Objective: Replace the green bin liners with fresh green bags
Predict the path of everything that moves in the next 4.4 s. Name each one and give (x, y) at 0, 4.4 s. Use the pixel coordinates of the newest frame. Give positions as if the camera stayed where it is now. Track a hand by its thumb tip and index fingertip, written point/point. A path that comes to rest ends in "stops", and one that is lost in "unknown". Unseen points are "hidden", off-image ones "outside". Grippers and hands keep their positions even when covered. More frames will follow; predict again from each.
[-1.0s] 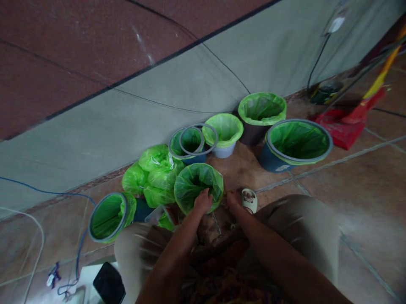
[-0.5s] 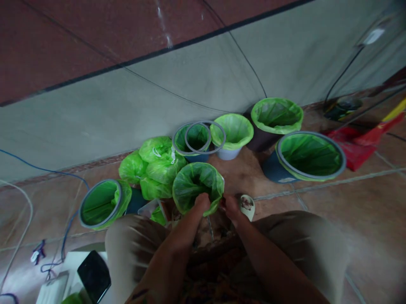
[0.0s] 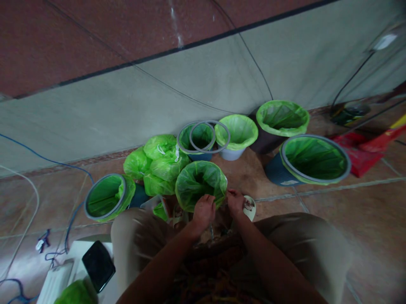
left hand: (213, 203)/(214, 200) (190, 167)/(192, 167)
right hand: (227, 193)/(226, 191) (218, 163)/(216, 165)

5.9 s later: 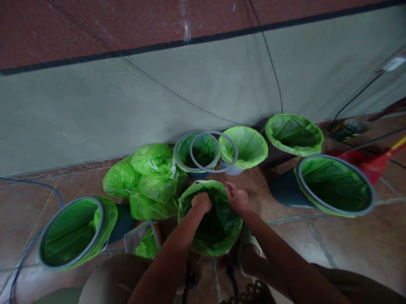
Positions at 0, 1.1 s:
left hand: (210, 200)/(207, 202) (192, 191)/(184, 177)

